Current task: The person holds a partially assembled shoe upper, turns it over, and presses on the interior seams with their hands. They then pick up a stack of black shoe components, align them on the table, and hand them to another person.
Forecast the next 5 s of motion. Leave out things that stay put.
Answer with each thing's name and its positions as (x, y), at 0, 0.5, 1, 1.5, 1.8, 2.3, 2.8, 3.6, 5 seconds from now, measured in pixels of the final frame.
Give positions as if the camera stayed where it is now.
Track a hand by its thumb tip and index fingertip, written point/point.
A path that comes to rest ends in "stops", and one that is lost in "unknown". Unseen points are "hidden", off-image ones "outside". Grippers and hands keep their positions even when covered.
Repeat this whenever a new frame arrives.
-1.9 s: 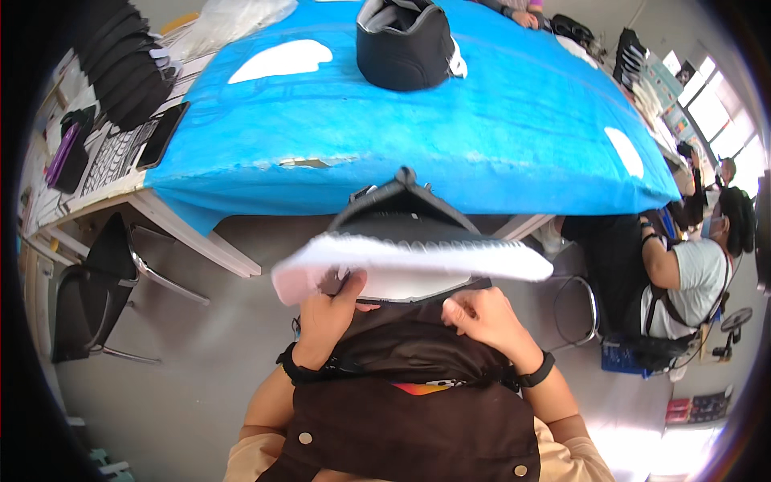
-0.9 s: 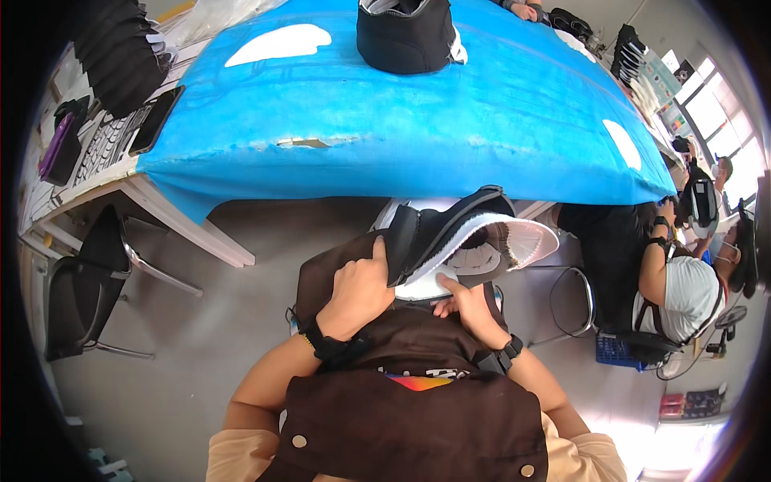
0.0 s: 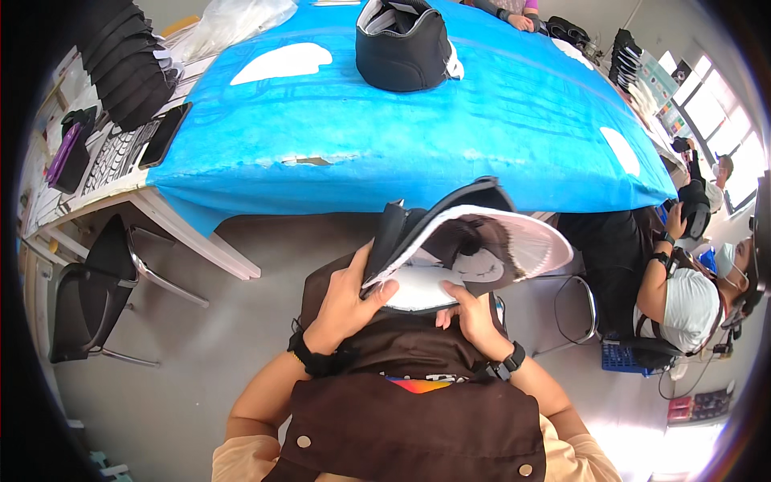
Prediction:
black shoe upper with white lining: (458, 247) (480, 231) (474, 229) (423, 200) (439, 206) (474, 250) (485, 267) (454, 291) (465, 278)
left hand: (399, 280)/(379, 244) (394, 259)/(386, 221) (395, 253)/(390, 233) (415, 298)/(386, 294) (418, 257)/(386, 279) (411, 266)/(395, 292) (407, 235)/(386, 276) (442, 272)/(400, 288) (468, 331)/(430, 332)
right hand: (449, 279)/(448, 273) (472, 266)/(462, 260) (467, 262)/(456, 260) (446, 274)/(436, 280) (488, 245)/(492, 236) (470, 315)/(479, 323) (440, 333)/(443, 337) (502, 251)/(494, 252) (492, 278)/(494, 280)

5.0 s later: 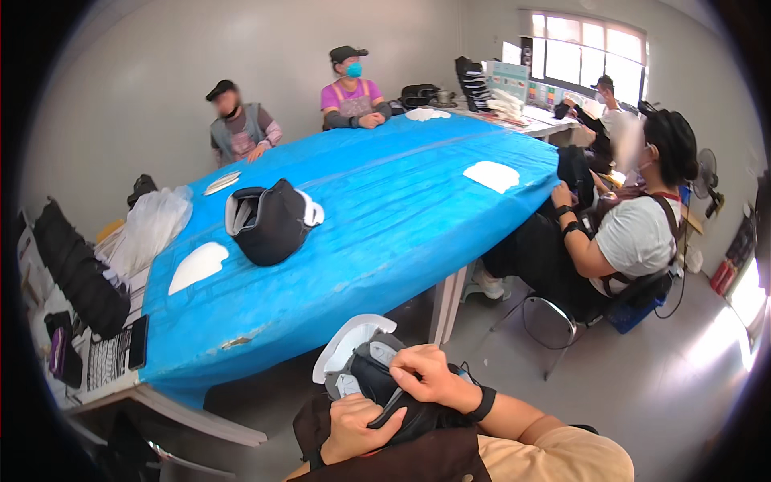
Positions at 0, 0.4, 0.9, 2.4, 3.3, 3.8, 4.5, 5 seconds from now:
black shoe upper with white lining: (373, 376) (376, 367) (384, 360) (370, 368) (386, 365) (386, 364) (361, 352) (357, 351)
left hand: (403, 410)/(373, 423) (386, 393)/(353, 399) (377, 363)/(376, 372) (323, 356)/(340, 384) (354, 382)/(354, 387) (350, 375)/(346, 393) (477, 402)/(467, 387) (489, 365)/(476, 352)
right hand: (391, 366)/(395, 367) (414, 378)/(419, 379) (367, 430)/(370, 428) (372, 401)/(376, 402) (369, 385)/(371, 379) (364, 380)/(370, 376) (297, 387)/(312, 385) (293, 391)/(304, 388)

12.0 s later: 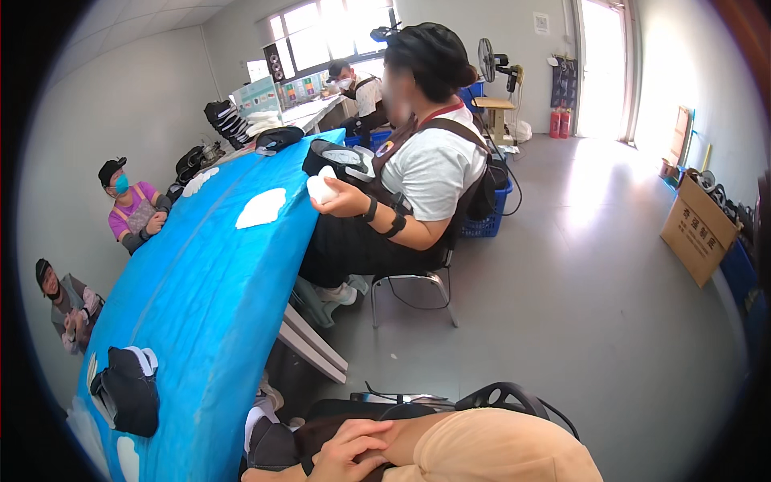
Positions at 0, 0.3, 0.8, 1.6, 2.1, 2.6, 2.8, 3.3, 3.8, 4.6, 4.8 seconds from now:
black shoe upper with white lining: hidden hidden (273, 441) (247, 448) (247, 469) outside outside outside outside outside outside
left hand: (386, 455)/(386, 442) (387, 458)/(387, 439) (397, 455)/(401, 421) outside outside outside outside outside outside outside outside

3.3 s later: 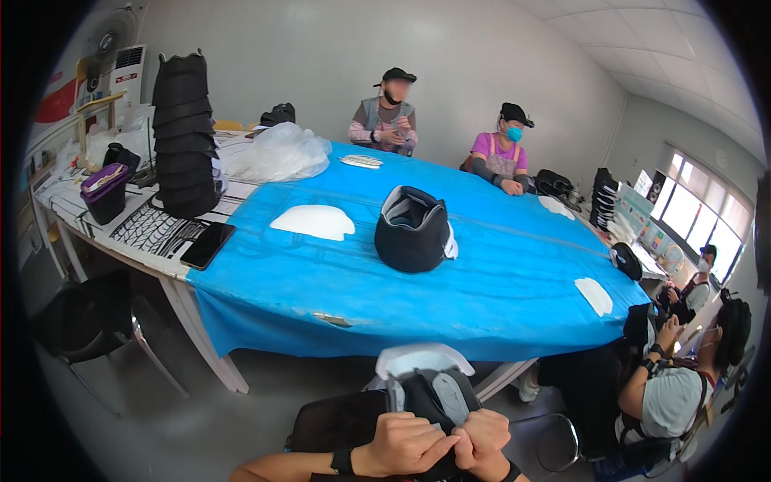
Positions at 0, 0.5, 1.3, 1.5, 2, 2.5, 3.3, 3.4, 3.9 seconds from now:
black shoe upper with white lining: (429, 392) (405, 389) (430, 410) (429, 417) (397, 404) (400, 406) (396, 405) (394, 387) (416, 327)
left hand: (458, 438)/(432, 445) outside (446, 428)/(430, 442) (423, 416)/(404, 435) (479, 461)/(459, 451) (457, 430)/(444, 428) (435, 441)/(441, 433) (436, 437)/(442, 430) (429, 383)/(373, 338)
right hand: (455, 429)/(465, 438) (451, 434)/(448, 444) (470, 412)/(452, 428) (485, 401)/(482, 394) (484, 417)/(462, 378) (464, 403)/(460, 376) (476, 410)/(461, 384) (469, 413)/(456, 385) (452, 392)/(447, 360)

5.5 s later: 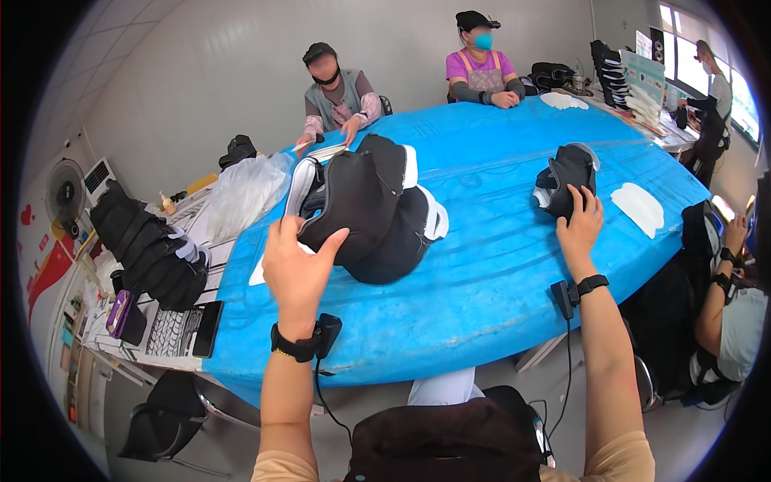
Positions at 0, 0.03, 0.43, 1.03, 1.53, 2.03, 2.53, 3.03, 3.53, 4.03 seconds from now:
black shoe upper with white lining: (355, 202) (356, 203) (369, 202) (356, 195) (370, 202) (388, 192) (364, 200) (375, 203) (370, 202) (358, 211)
black shoe upper with gray lining: (566, 181) (566, 182) (588, 204) (585, 203) (588, 204) (581, 196) (572, 190) (478, 243) (495, 235) (495, 235)
left hand: (341, 230)/(302, 224) (346, 229)/(305, 220) (361, 236)/(325, 222) (334, 172)/(326, 163) (338, 214)/(324, 226) (402, 213)/(387, 190) (312, 210)/(305, 198) (402, 248)/(342, 219) (401, 236)/(357, 219) (396, 234)/(370, 215)
right hand: (569, 216)/(573, 184) (569, 216)/(573, 184) (596, 218)/(608, 209) (594, 219)/(604, 209) (599, 220)/(608, 212) (580, 216)/(588, 191) (586, 206)/(606, 196) (448, 221)/(457, 181) (376, 211)/(391, 163) (355, 207)/(360, 202)

